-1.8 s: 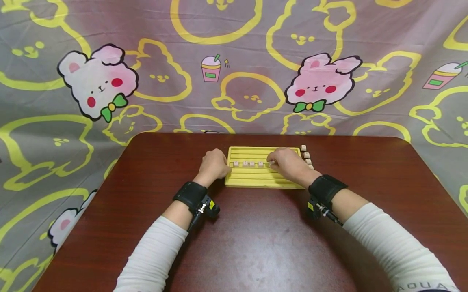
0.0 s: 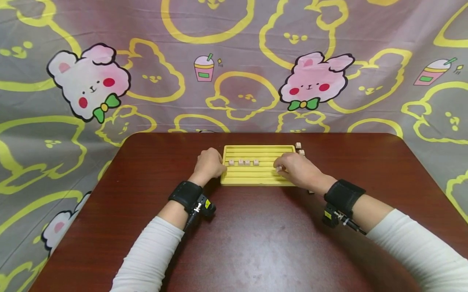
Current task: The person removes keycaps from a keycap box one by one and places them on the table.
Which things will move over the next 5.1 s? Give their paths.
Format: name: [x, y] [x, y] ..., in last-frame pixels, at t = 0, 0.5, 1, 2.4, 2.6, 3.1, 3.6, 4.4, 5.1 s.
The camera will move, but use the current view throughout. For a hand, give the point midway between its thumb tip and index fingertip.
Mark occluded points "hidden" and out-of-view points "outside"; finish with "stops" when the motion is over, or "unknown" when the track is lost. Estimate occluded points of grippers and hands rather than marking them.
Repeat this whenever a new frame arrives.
small beige keycap: [279, 169] [283, 171] [288, 175] [303, 188] [306, 192] [311, 196] [310, 194] [310, 197] [310, 198]
right hand: [265, 171] [269, 172] [274, 176] [288, 188] [290, 190] [295, 194] [294, 192] [295, 195] [295, 196]

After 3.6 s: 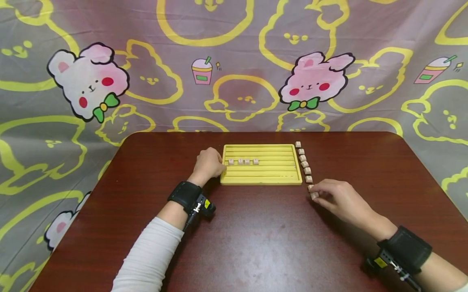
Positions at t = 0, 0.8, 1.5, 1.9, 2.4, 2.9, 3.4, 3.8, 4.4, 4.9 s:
right hand: [299, 194] [299, 197] [299, 198] [298, 198] [298, 198] [300, 197] [297, 193] [285, 187] [262, 175] [251, 168]

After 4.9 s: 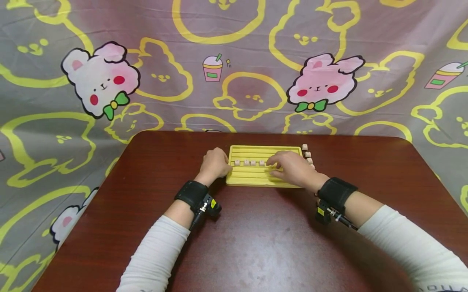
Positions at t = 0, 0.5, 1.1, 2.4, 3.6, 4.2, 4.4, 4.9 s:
small beige keycap: [262, 163] [262, 163] [261, 162] [260, 163] [267, 160] [270, 163] [271, 164] [275, 167]
right hand: [257, 169] [251, 164] [247, 163] [247, 164] [252, 163] [255, 165] [257, 166] [260, 169]

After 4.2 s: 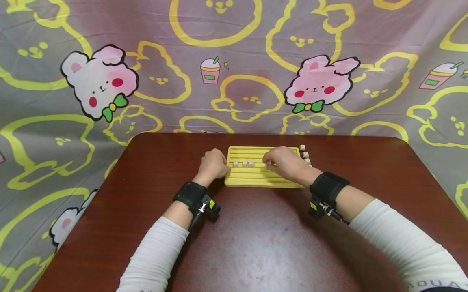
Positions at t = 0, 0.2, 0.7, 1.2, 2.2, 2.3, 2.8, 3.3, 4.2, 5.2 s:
small beige keycap: [268, 163] [269, 164] [273, 167] [278, 172] [287, 180] [288, 181] [293, 186] [298, 192] [306, 200] [314, 206]
right hand: [254, 166] [255, 166] [259, 170] [263, 173] [273, 182] [274, 183] [278, 187] [283, 193] [290, 200] [299, 204]

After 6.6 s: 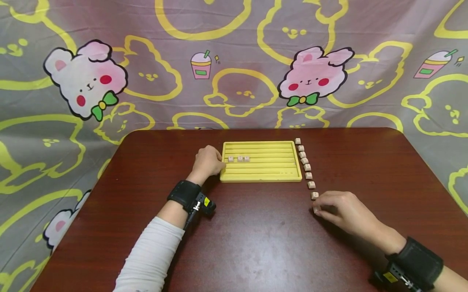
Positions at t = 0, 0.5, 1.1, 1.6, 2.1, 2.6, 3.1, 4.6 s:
right hand: [300, 207] [301, 207] [301, 207] [301, 208] [300, 207] [300, 208] [300, 208] [253, 180]

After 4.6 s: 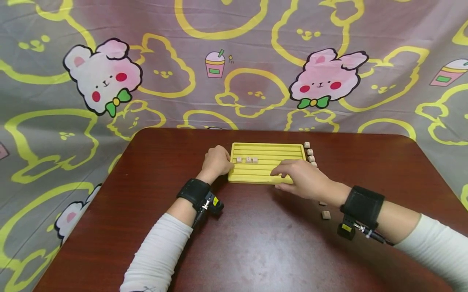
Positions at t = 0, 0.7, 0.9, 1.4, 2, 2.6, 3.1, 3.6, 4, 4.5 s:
right hand: [263, 180] [248, 162] [245, 159] stops

